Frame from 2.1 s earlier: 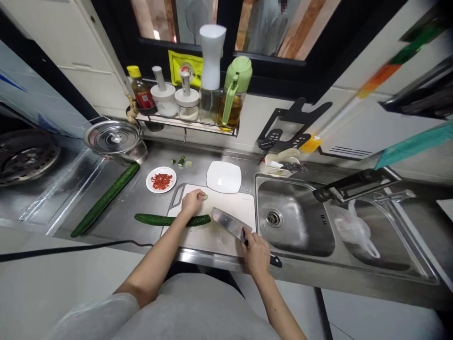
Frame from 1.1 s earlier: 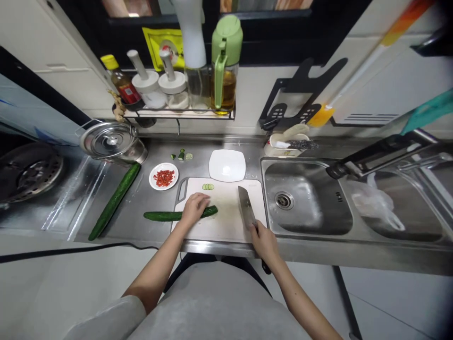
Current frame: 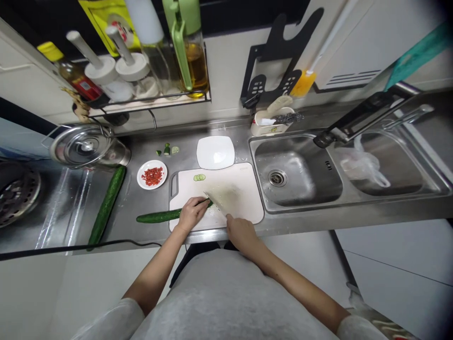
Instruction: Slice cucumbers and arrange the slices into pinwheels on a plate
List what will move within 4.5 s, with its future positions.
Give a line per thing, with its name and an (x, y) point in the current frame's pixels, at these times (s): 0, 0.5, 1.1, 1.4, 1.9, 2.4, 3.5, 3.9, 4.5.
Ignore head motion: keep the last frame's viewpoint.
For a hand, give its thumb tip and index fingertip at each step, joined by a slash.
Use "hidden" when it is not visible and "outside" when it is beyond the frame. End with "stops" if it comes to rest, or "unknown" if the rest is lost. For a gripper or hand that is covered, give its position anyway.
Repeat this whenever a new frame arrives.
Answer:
kitchen knife with black handle: (220, 207) (220, 209) (218, 208) (217, 206) (217, 205) (216, 204) (225, 201) (229, 201) (235, 204)
left hand: (206, 206)/(211, 202) (206, 207)/(211, 203) (206, 208)/(211, 204) (207, 209)/(212, 204) (207, 208)/(212, 204) (207, 208)/(211, 203) (206, 206)/(211, 201) (198, 195)/(201, 190) (220, 197)/(219, 194)
right hand: (231, 222)/(229, 222) (232, 225)/(228, 223) (231, 225)/(226, 222) (229, 223)/(225, 221) (227, 222)/(224, 220) (227, 222)/(224, 219) (237, 214)/(234, 209) (244, 211)/(241, 200) (246, 212)/(241, 198)

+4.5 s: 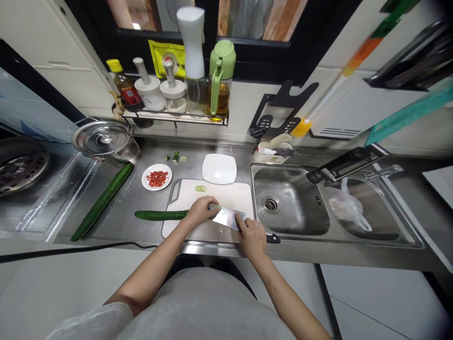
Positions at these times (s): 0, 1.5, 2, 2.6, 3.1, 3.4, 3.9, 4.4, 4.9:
kitchen knife with black handle: (231, 219) (235, 220) (233, 213) (216, 219) (214, 220) (214, 220) (213, 218) (213, 216) (213, 214)
thin cucumber slice: (217, 207) (206, 188) stops
left hand: (219, 208)/(218, 206) (203, 186)/(204, 185) (201, 207)/(204, 205) (202, 215)/(207, 213) stops
right hand: (240, 228)/(237, 214) (248, 232)/(246, 221) (238, 225)/(236, 227) (224, 235)/(222, 235) (224, 240)/(219, 236) (224, 240)/(219, 237) (222, 236)/(217, 234) unknown

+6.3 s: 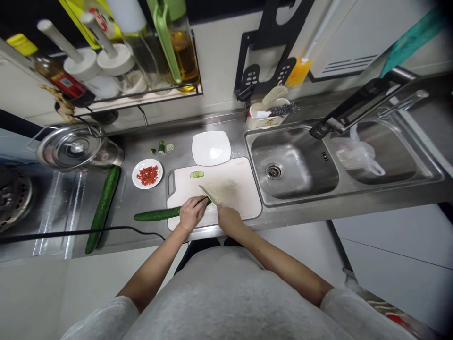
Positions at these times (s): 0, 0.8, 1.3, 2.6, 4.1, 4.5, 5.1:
kitchen knife with black handle: (212, 198) (220, 197) (227, 199) (239, 195) (217, 206) stops
thin cucumber slice: hidden (214, 191) (216, 191) (204, 174) stops
left hand: (205, 205)/(209, 200) (198, 190)/(197, 182) (216, 191)/(216, 189) (198, 171)/(199, 170) (205, 203)/(208, 200) stops
right hand: (222, 214)/(219, 211) (232, 209)/(230, 195) (235, 209)/(231, 195) (253, 208)/(250, 199) (230, 222)/(226, 221) stops

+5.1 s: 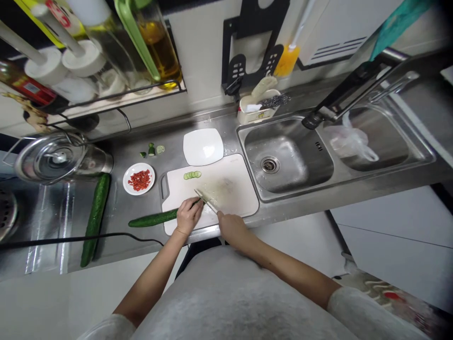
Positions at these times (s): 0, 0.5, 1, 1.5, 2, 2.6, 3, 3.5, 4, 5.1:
kitchen knife with black handle: (211, 205) (211, 202) (209, 201) (208, 200) (208, 199) (218, 194) (225, 201) (234, 197) (234, 195) (212, 206)
thin cucumber slice: hidden hidden hidden hidden hidden (214, 187) (209, 190) (200, 174) stops
left hand: (201, 206)/(203, 202) (201, 206)/(204, 202) (201, 206)/(204, 201) (201, 206)/(205, 201) (201, 205)/(204, 200) (194, 194)/(193, 187) (213, 193)/(210, 188) (201, 176)/(201, 173) (199, 172)/(199, 174) (199, 206)/(203, 200)
right hand: (225, 221)/(221, 220) (223, 219)/(219, 217) (222, 217)/(218, 216) (221, 216)/(218, 215) (220, 214)/(218, 214) (231, 208)/(229, 193) (233, 213)/(228, 197) (246, 212)/(243, 199) (247, 208)/(244, 198) (222, 220)/(224, 219)

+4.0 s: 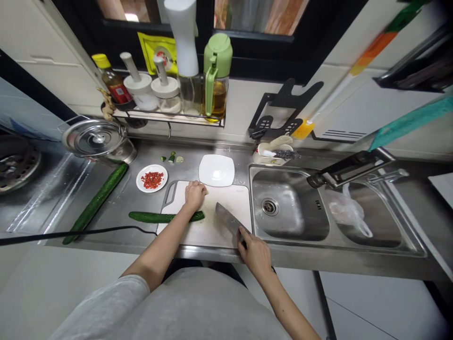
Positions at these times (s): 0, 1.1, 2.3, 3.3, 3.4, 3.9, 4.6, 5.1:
kitchen knife with black handle: (231, 222) (209, 226) (209, 221) (207, 219) (207, 219) (207, 219) (220, 225) (230, 226)
thin cucumber slice: hidden hidden hidden hidden hidden hidden (211, 214) (208, 204)
left hand: (206, 190)/(206, 192) (198, 221)/(202, 217) (198, 222)/(201, 219) (198, 222)/(202, 218) (198, 222)/(202, 218) (198, 222)/(201, 218) (210, 214)/(211, 208) (206, 202)/(206, 202)
right hand: (241, 240)/(240, 229) (215, 243)/(216, 243) (214, 241)/(212, 239) (213, 237)/(211, 236) (213, 237)/(211, 235) (213, 235)/(213, 234) (222, 240)/(222, 225) (234, 244)/(236, 231)

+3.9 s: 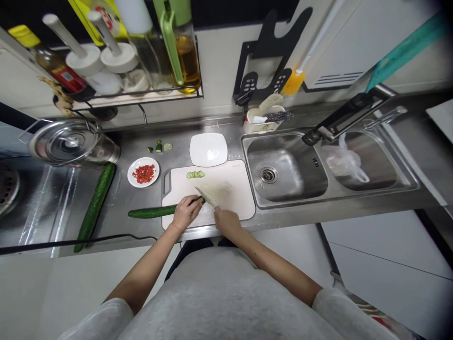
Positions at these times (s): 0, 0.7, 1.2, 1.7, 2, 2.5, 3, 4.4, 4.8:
kitchen knife with black handle: (209, 199) (222, 202) (232, 201) (236, 201) (234, 199) (229, 199) (214, 204) (211, 204) (210, 205)
thin cucumber slice: hidden (211, 194) (207, 185) (204, 173) stops
left hand: (200, 204)/(203, 200) (211, 194)/(210, 188) (204, 184)/(204, 183) (201, 172)/(202, 169) (202, 172)/(203, 171) (195, 183)/(196, 181) (199, 203)/(202, 199) stops
right hand: (217, 213)/(217, 212) (227, 216)/(224, 201) (239, 217)/(239, 205) (244, 216)/(244, 205) (243, 215)/(243, 204) (237, 211)/(237, 210) (223, 214)/(223, 213) (221, 219)/(219, 218) (221, 219)/(219, 219)

